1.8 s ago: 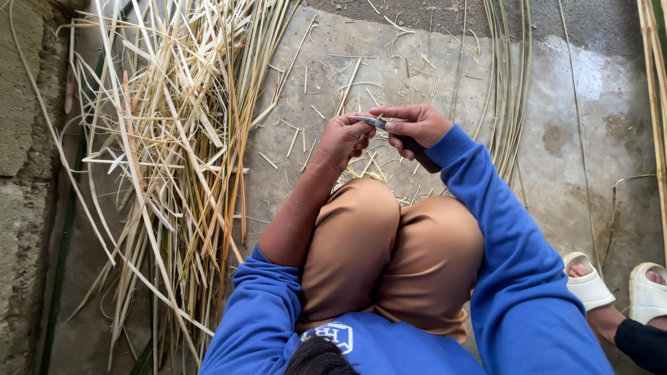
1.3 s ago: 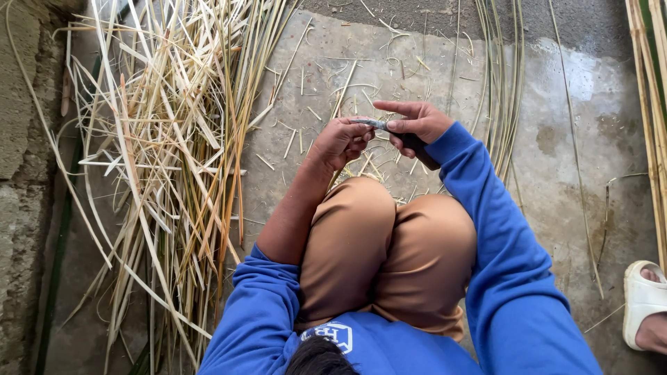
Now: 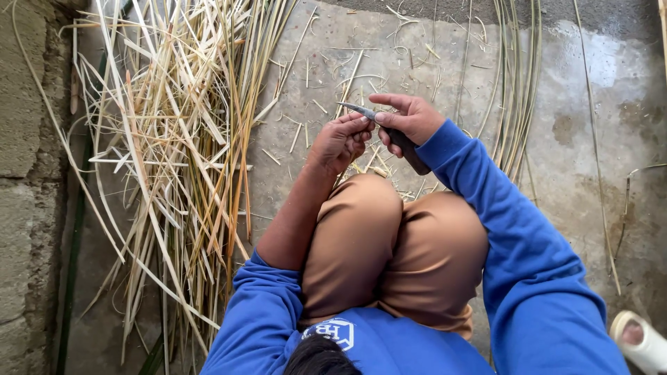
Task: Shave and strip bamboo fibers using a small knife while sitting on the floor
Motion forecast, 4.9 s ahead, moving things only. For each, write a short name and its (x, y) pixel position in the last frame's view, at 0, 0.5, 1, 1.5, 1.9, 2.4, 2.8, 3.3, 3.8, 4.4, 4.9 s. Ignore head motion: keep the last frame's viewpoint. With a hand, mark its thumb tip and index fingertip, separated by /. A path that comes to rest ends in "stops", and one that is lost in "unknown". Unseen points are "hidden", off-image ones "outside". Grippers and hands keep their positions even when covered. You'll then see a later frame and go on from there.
small knife with dark wooden handle: (396, 134) (397, 134) (421, 113) (383, 136) (384, 135) (386, 134) (391, 132) (419, 116) (383, 134) (392, 142) (426, 117)
long thin green bamboo strip: (352, 144) (352, 144) (342, 144) (346, 139) (346, 138) (344, 139) (345, 137) (325, 143) (337, 135) (341, 144) (342, 142)
left hand: (362, 119)/(364, 117) (363, 118)/(364, 116) (352, 112)/(356, 106) (359, 113)/(360, 109) (360, 113)/(359, 111) (357, 115)/(357, 112) (356, 117)/(357, 115) (333, 113)/(337, 108) (347, 112)/(348, 113) (351, 123)/(355, 121) (350, 122)/(353, 119)
right hand: (382, 117)/(371, 96) (386, 116)/(382, 90) (417, 94)/(422, 76) (373, 114)/(371, 88) (373, 113)/(371, 87) (376, 114)/(377, 84) (380, 115)/(381, 86) (415, 98)/(417, 77) (371, 118)/(361, 87) (376, 127)/(361, 95) (419, 93)/(416, 65)

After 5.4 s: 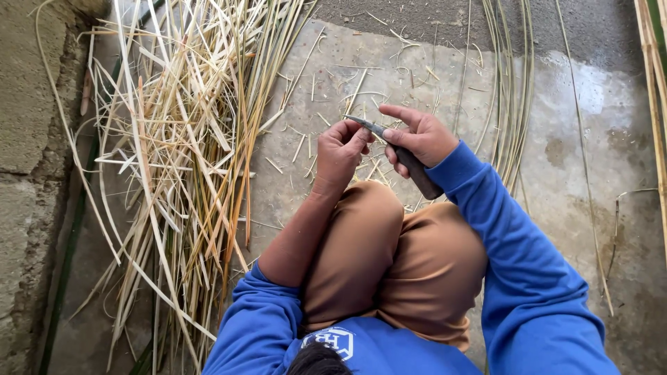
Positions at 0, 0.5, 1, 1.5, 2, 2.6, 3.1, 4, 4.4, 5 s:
small knife with dark wooden handle: (401, 152) (438, 110) (403, 146) (402, 147) (401, 153) (401, 154) (397, 152) (400, 154) (400, 152) (424, 145)
long thin green bamboo strip: (359, 144) (355, 140) (363, 136) (366, 132) (365, 132) (366, 133) (366, 134) (363, 138) (363, 136) (323, 143)
left hand: (367, 127)/(368, 129) (361, 129)/(362, 126) (363, 129)/(355, 119) (366, 134)/(368, 132) (368, 133)/(369, 136) (368, 135)/(369, 141) (368, 135)/(368, 144) (359, 136)/(364, 145) (366, 137)/(366, 144) (332, 129)/(331, 122)
right hand: (390, 134)/(382, 105) (429, 99)/(430, 75) (391, 121)/(382, 105) (390, 127)/(378, 111) (387, 134)/(373, 117) (386, 136)/(375, 121) (382, 135)/(376, 122) (383, 137)/(376, 124) (382, 133)/(374, 120) (414, 134)/(412, 119)

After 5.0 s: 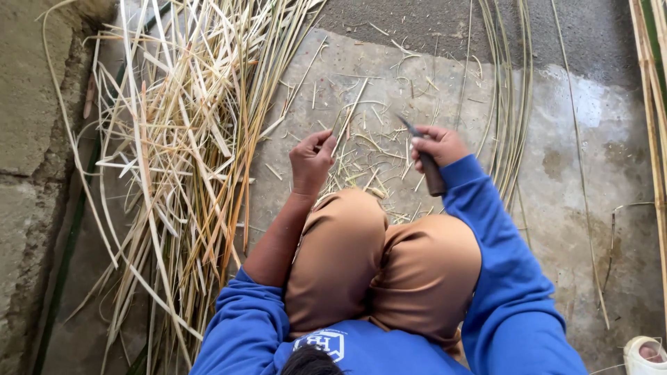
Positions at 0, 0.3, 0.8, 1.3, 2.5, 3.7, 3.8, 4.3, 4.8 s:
small knife with dark wooden handle: (424, 154) (407, 163) (389, 181) hidden (412, 185) stops
long thin green bamboo strip: (325, 152) (331, 155) (344, 146) (354, 143) (353, 143) (367, 129) (367, 130) (358, 132) (360, 131)
left hand: (334, 138)/(333, 132) (339, 139)/(344, 135) (352, 131)/(356, 127) (361, 127)/(366, 122) (354, 114)/(363, 110) (375, 79)/(377, 111) (371, 78)/(373, 111) (350, 78)/(356, 107) (342, 76)/(353, 103)
right hand: (415, 144)/(413, 129) (403, 178)/(405, 166) (389, 189)/(394, 175) (372, 126)/(365, 109) (367, 118)/(369, 107) (381, 110)/(386, 102) (380, 112)/(383, 104) (383, 119)/(387, 112) (374, 117)/(376, 110)

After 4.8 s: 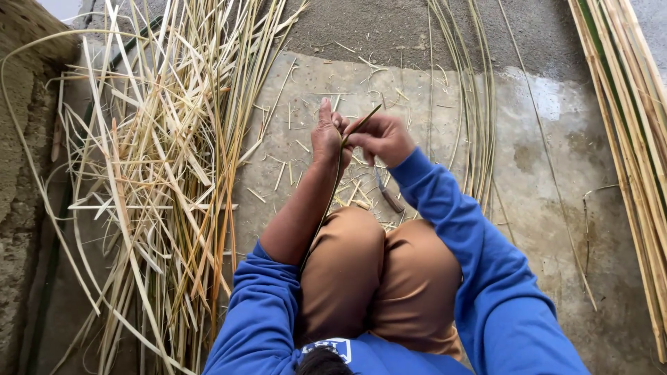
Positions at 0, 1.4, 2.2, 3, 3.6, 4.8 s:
left hand: (318, 99)/(331, 123) (319, 91)/(335, 115) (304, 87)/(320, 111) (323, 91)/(334, 119) (317, 79)/(330, 107) (331, 86)/(339, 115)
right hand: (353, 136)/(354, 129) (348, 132)/(355, 123) (330, 154)/(336, 140) (336, 141)/(345, 128) (328, 153)/(335, 138) (331, 149)/(339, 135)

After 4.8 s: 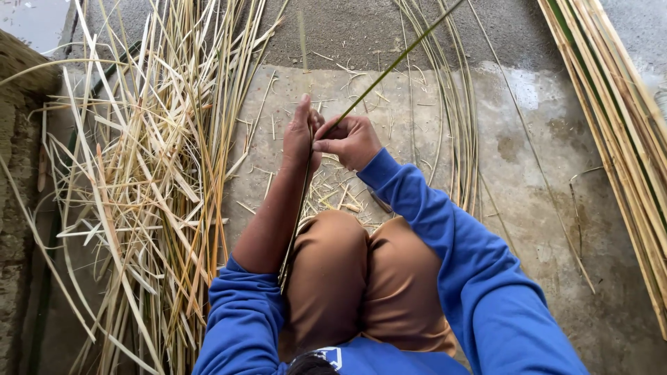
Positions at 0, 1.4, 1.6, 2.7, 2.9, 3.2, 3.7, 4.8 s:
long thin green bamboo strip: (312, 149) (305, 160) (302, 166) (300, 167) (303, 154) (304, 153) (301, 164) (298, 171)
left hand: (299, 95)/(310, 122) (269, 101)/(287, 122) (268, 100)/(284, 121) (276, 100)/(291, 122) (294, 103)/(307, 128) (284, 107)/(299, 132) (273, 105)/(291, 129) (272, 107)/(288, 127)
right hand: (305, 156)/(312, 142) (298, 162)/(305, 146) (295, 171)/(302, 154) (300, 169)/(304, 155) (306, 155)/(311, 143) (303, 151)/(309, 138) (299, 165)/(306, 151) (297, 172)/(300, 157)

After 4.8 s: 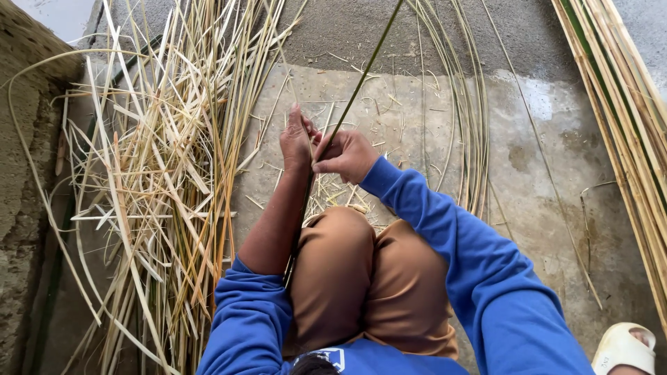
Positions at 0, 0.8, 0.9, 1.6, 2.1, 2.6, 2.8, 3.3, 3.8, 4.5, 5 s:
left hand: (291, 104)/(304, 125) (294, 111)/(307, 134) (292, 111)/(306, 134) (296, 115)/(309, 137) (289, 116)/(304, 137) (294, 119)/(315, 141) (293, 121)/(310, 140) (286, 118)/(300, 134) (295, 124)/(315, 142) (287, 126)/(297, 146) (291, 109)/(305, 134)
right hand: (311, 169)/(315, 155) (312, 157)/(317, 144) (311, 161)/(316, 147) (313, 162)/(316, 151) (311, 179)/(312, 168) (309, 168)/(311, 157) (309, 163)/(312, 151) (307, 177)/(308, 166) (308, 172)/(308, 161) (305, 179)/(305, 168) (310, 164)/(311, 152)

